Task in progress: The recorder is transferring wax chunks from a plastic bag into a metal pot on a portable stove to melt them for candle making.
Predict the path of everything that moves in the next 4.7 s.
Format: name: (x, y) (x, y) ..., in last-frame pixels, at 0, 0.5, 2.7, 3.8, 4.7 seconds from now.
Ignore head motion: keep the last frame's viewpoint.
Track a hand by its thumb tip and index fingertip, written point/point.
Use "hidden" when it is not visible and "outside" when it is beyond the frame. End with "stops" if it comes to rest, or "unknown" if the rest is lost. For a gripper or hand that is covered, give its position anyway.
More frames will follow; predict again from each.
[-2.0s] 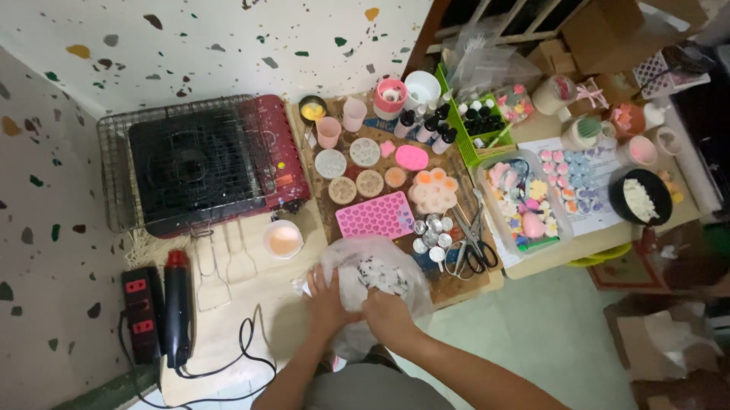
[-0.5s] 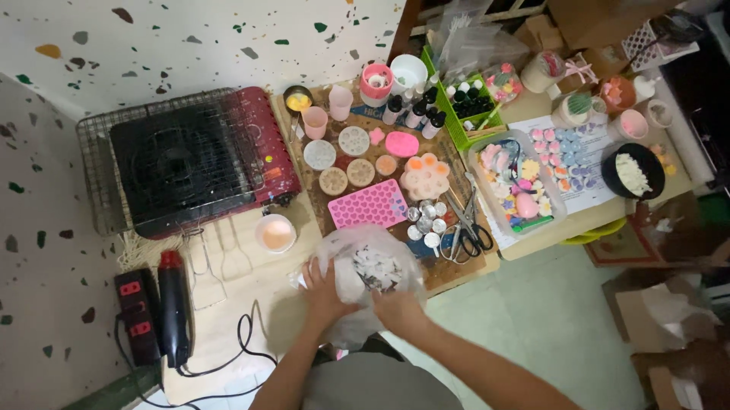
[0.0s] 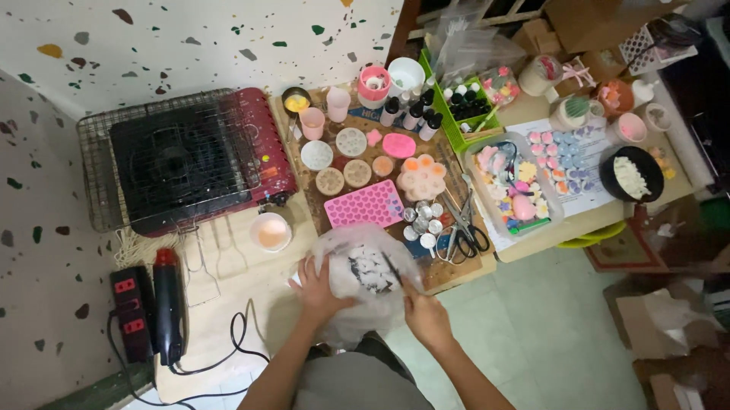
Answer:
clear plastic bag of wax chunks: (363, 279) (383, 280) outside outside outside
knife with wooden handle: (396, 273) (453, 308) (461, 224) stops
left hand: (357, 305)/(327, 252) (356, 271)/(326, 241) outside (684, 209)/(653, 210) (703, 203)/(684, 205)
right hand: (405, 300)/(401, 277) (450, 314)/(444, 296) outside outside outside

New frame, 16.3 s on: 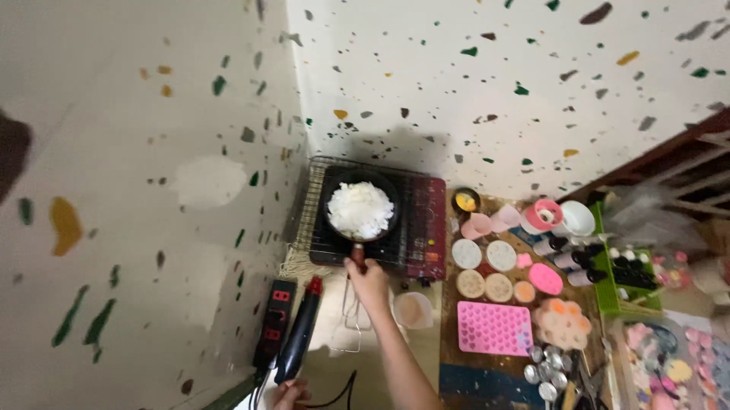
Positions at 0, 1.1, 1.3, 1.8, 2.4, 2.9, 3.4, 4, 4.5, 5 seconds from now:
translucent silicone measuring cup: (412, 310) (412, 310) (412, 310) (412, 310) (412, 310) (406, 320) (418, 314) (436, 314) (434, 308) (423, 312)
left hand: (300, 379)/(304, 377) (306, 374)/(309, 369) (307, 372)/(309, 367) (345, 277)/(341, 274) (355, 260)/(363, 266) (350, 258)/(352, 267) (324, 238)/(326, 237) (372, 284)/(376, 280) (391, 339)/(391, 293) (403, 341)/(385, 303)
right hand: (351, 259)/(361, 264) (427, 282)/(419, 281) (420, 280)/(423, 280) (418, 282)/(433, 280) (439, 276)/(421, 283) (397, 328)/(408, 307) (380, 327)/(408, 311) (401, 323)/(427, 316) (408, 327)/(432, 307) (412, 330)/(418, 320)

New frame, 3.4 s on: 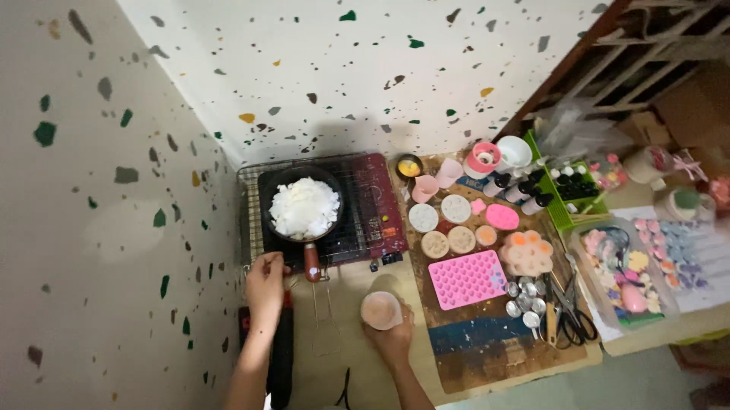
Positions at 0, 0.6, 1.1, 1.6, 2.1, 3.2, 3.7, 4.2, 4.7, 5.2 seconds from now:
translucent silicone measuring cup: (381, 310) (402, 300) (397, 297) (392, 301) (387, 300) outside (500, 393) hidden hidden hidden
left hand: (277, 258)/(280, 255) (338, 288)/(341, 282) (379, 330)/(365, 287) (393, 326)/(365, 295) (385, 338)/(369, 299) (428, 286)/(459, 292) (420, 285)/(450, 263) (442, 320)/(457, 264) (456, 329)/(480, 265) (489, 352)/(507, 270)
right hand: (364, 323)/(386, 298) (384, 310)/(407, 295) (391, 313)/(408, 286) (396, 314)/(400, 302) (395, 310)/(401, 295) (427, 365)/(467, 320) (438, 372)/(480, 328) (484, 380)/(484, 301) (508, 373)/(498, 290) (552, 337)/(530, 261)

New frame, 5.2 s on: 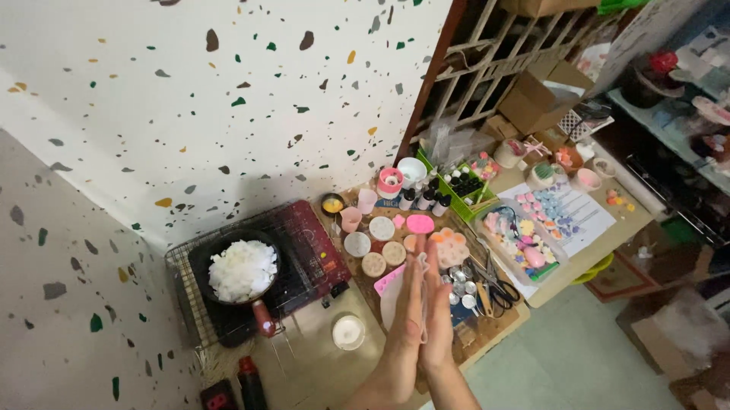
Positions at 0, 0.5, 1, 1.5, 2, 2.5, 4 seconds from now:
translucent silicone measuring cup: (420, 298) (396, 298) (417, 301) (399, 311) (399, 308) (398, 347) (600, 397)
left hand: (405, 321)/(412, 260) (369, 290)/(391, 235) (359, 265)/(371, 258) (366, 282)/(395, 279) (369, 280)/(407, 279) (377, 321)/(403, 266) outside/(606, 363)
right hand: (446, 296)/(429, 249) (396, 331)/(410, 282) (434, 323)/(450, 293) (466, 353)/(464, 289) (386, 366)/(436, 291) (399, 398)/(432, 310) unknown

